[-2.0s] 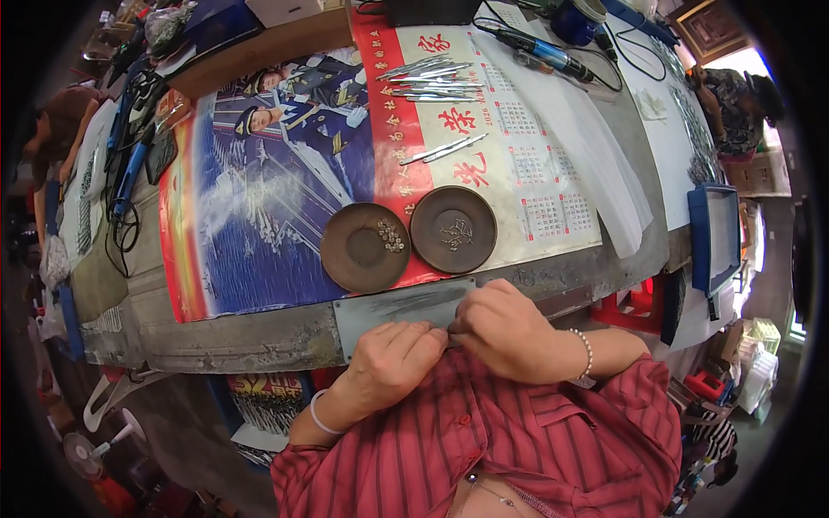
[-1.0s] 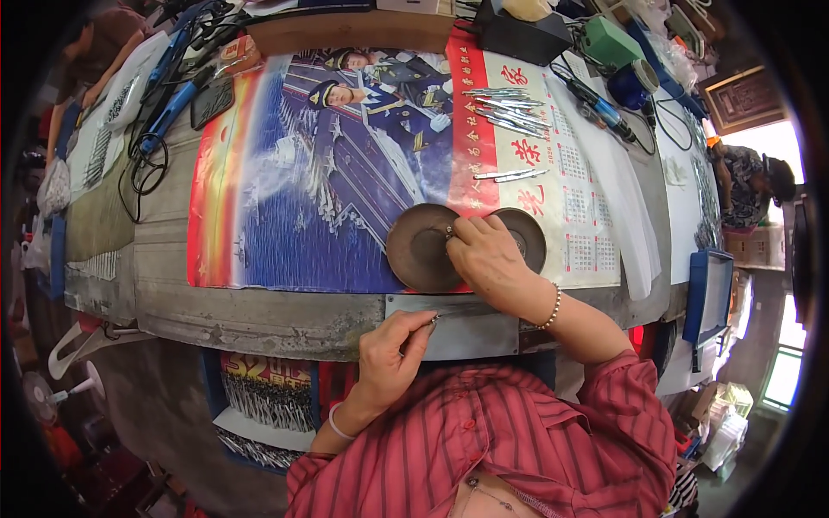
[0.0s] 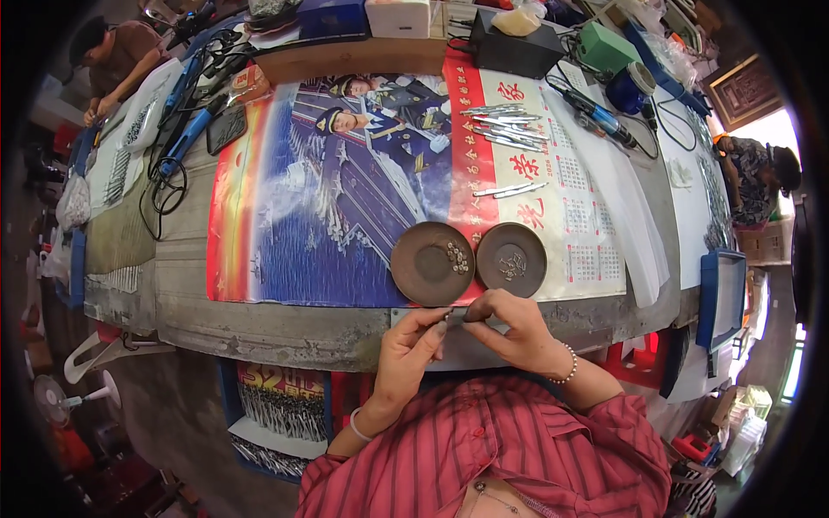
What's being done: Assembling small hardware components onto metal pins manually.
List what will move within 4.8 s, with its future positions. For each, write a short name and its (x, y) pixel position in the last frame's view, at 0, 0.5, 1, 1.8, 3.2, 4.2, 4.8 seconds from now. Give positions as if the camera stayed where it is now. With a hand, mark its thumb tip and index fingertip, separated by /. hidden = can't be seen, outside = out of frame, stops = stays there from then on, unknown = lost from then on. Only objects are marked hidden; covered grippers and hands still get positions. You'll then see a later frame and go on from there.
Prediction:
slim silver metal pin: (444, 317) (475, 324) (483, 333) (499, 335) (468, 339) (488, 325) (488, 332)
left hand: (440, 327)/(446, 311) (470, 340)/(475, 313) (483, 355)/(486, 332) (490, 354)/(497, 335) (458, 348)/(467, 338) (466, 337)/(485, 323) (480, 349)/(491, 327)
right hand: (471, 330)/(473, 319) (481, 335)/(488, 326) (489, 338)/(495, 327) (491, 339)/(500, 340) (550, 315)/(561, 304) (537, 332)/(545, 331) (507, 348)/(515, 338)

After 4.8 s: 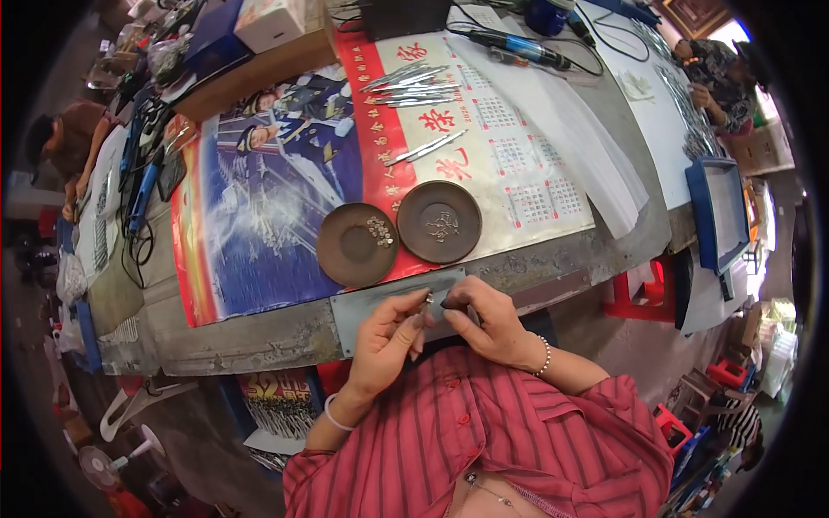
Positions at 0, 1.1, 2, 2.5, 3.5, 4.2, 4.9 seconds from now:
slim silver metal pin: (426, 302) (414, 314) (418, 313) (422, 313) (416, 308) (417, 315) (294, 404)
left hand: (420, 321)/(428, 296) (412, 333)/(405, 314) (414, 332)/(409, 317) (420, 331)/(413, 312) (414, 329)/(407, 304) (414, 334)/(413, 309) (302, 402)/(296, 394)
right hand: (450, 314)/(456, 302) (413, 319)/(420, 310) (420, 319)/(425, 311) (419, 316)/(426, 307) (417, 319)/(424, 315) (420, 316)/(426, 312) (386, 348)/(397, 332)

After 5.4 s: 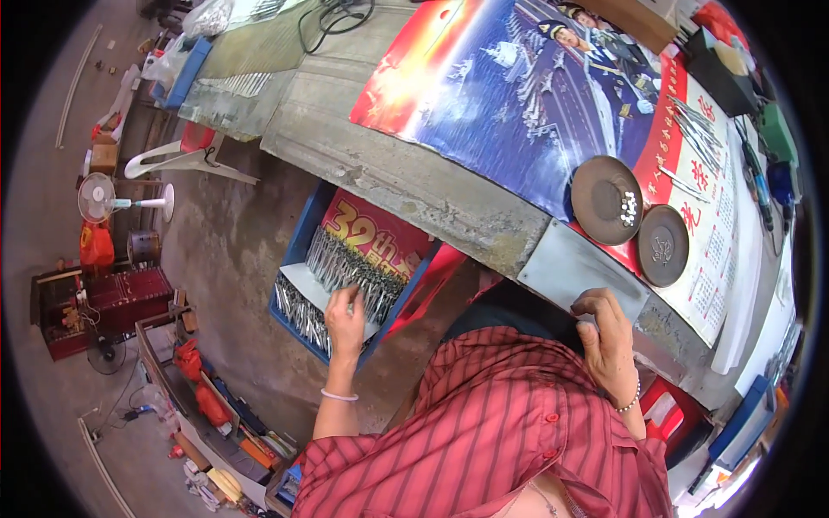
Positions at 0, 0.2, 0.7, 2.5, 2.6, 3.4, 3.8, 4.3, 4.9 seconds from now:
slim silver metal pin: (676, 179) (676, 179) (682, 185) (608, 282) (609, 284) (642, 313) (638, 309) (620, 291) (602, 303)
left hand: (359, 295)/(357, 286) (372, 259)/(377, 246) (680, 192)/(682, 179) (606, 292)/(614, 281) (608, 293)/(616, 283) (625, 316)/(641, 311) (623, 314)/(639, 306) (604, 302)/(624, 289) (589, 307)/(601, 295)
right hand: (578, 324)/(583, 312) (611, 321)/(617, 312) (650, 335)/(657, 332) (683, 258)/(689, 259) (687, 260)/(692, 261) (663, 303)/(652, 308) (650, 308)/(650, 303) (623, 313)/(637, 300) (602, 317)/(619, 302)

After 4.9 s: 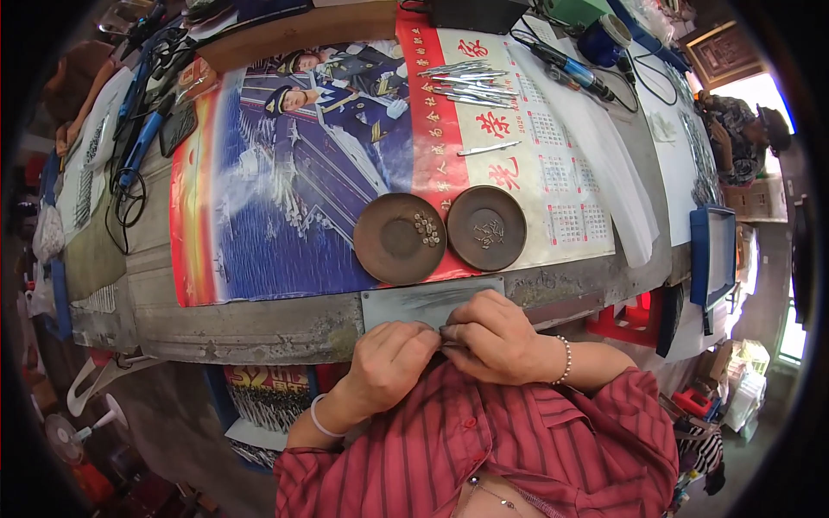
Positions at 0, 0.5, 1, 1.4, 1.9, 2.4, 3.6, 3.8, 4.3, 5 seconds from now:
slim silver metal pin: (443, 339) (397, 317) (388, 308) (389, 306) (417, 303) (441, 310) (460, 317) (452, 305) (449, 312) (481, 294)
left hand: (433, 349)/(434, 338) (395, 322)/(396, 312) (387, 317)/(385, 305) (388, 316)/(384, 306) (414, 314)/(418, 292) (438, 331)/(442, 304) (455, 342)/(454, 320) (450, 340)/(446, 322) (443, 327)/(444, 308) (466, 307)/(478, 294)
right hand: (450, 351)/(453, 335) (430, 273)/(427, 245) (440, 286)/(430, 259) (451, 273)/(437, 254) (442, 321)/(443, 310) (445, 323)/(457, 313) (493, 235)/(501, 234) (455, 295)/(492, 238) (450, 321)/(489, 259) (545, 291)/(549, 287)

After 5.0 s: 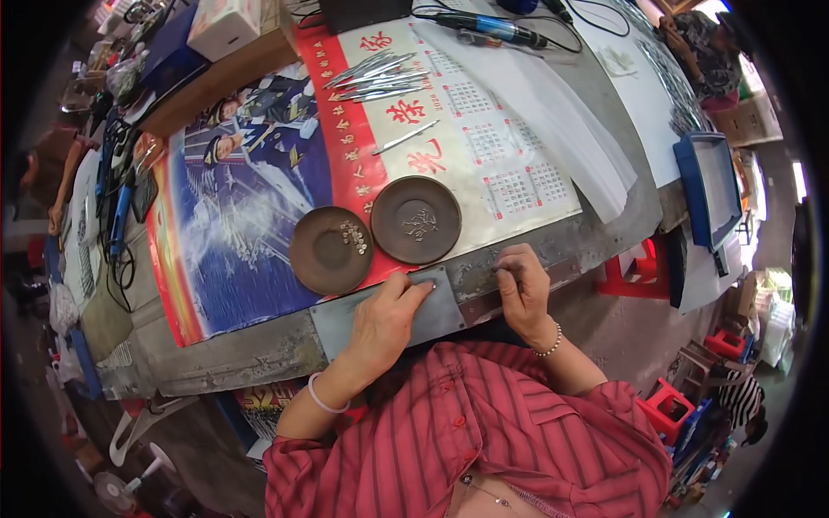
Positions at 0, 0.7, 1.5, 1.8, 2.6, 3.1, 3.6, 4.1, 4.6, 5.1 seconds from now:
slim silver metal pin: (429, 286) (411, 294) (402, 315) (398, 320) (406, 318) (413, 321) (427, 310) (403, 318) (411, 325) (410, 341)
left hand: (416, 303)/(426, 287) (388, 318)/(406, 296) (406, 335)/(400, 305) (400, 341)/(392, 316) (406, 337)/(396, 315) (410, 339)/(403, 317) (421, 342)/(412, 306) (400, 342)/(391, 318) (410, 350)/(402, 309) (403, 361)/(399, 336)
right hand: (497, 271)/(502, 266) (496, 270)/(498, 268) (400, 325)/(409, 309) (394, 326)/(407, 318) (408, 325)/(415, 319) (413, 325)/(420, 319) (427, 308)/(428, 300) (398, 329)/(404, 320) (413, 324)/(416, 319) (401, 346)/(411, 341)

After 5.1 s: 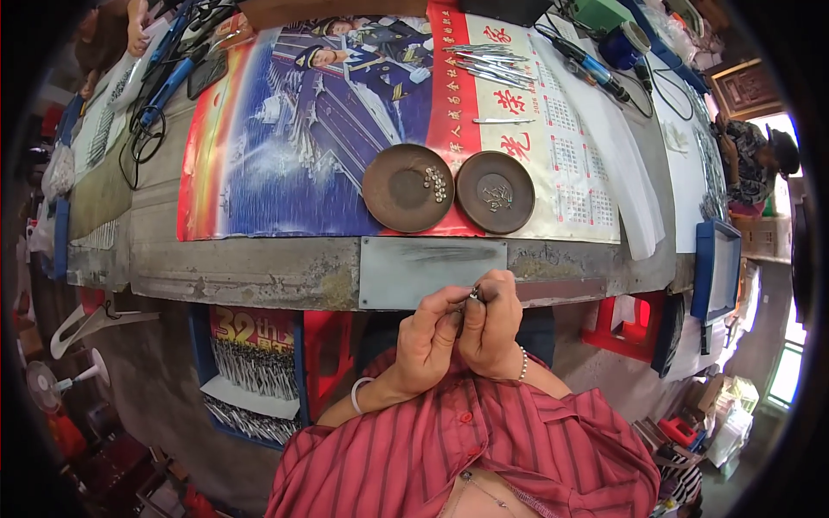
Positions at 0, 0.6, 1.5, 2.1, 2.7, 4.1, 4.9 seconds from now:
slim silver metal pin: (471, 297) (437, 296) hidden hidden hidden hidden hidden
slim silver metal pin: (504, 120) (504, 120) (504, 120) (512, 123) (428, 213) (506, 257) (490, 261)
left hand: (456, 317)/(461, 289) (419, 315)/(423, 286) (237, 372)/(235, 364) (505, 132)/(499, 118) (417, 228)/(414, 213) (476, 273)/(488, 253) (459, 281)/(473, 261)
right hand: (463, 299)/(472, 297) (430, 298)/(435, 294) (455, 300)/(455, 295) (545, 281)/(547, 275) (519, 202)/(523, 196) (507, 248)/(502, 252) (495, 255)/(497, 259)

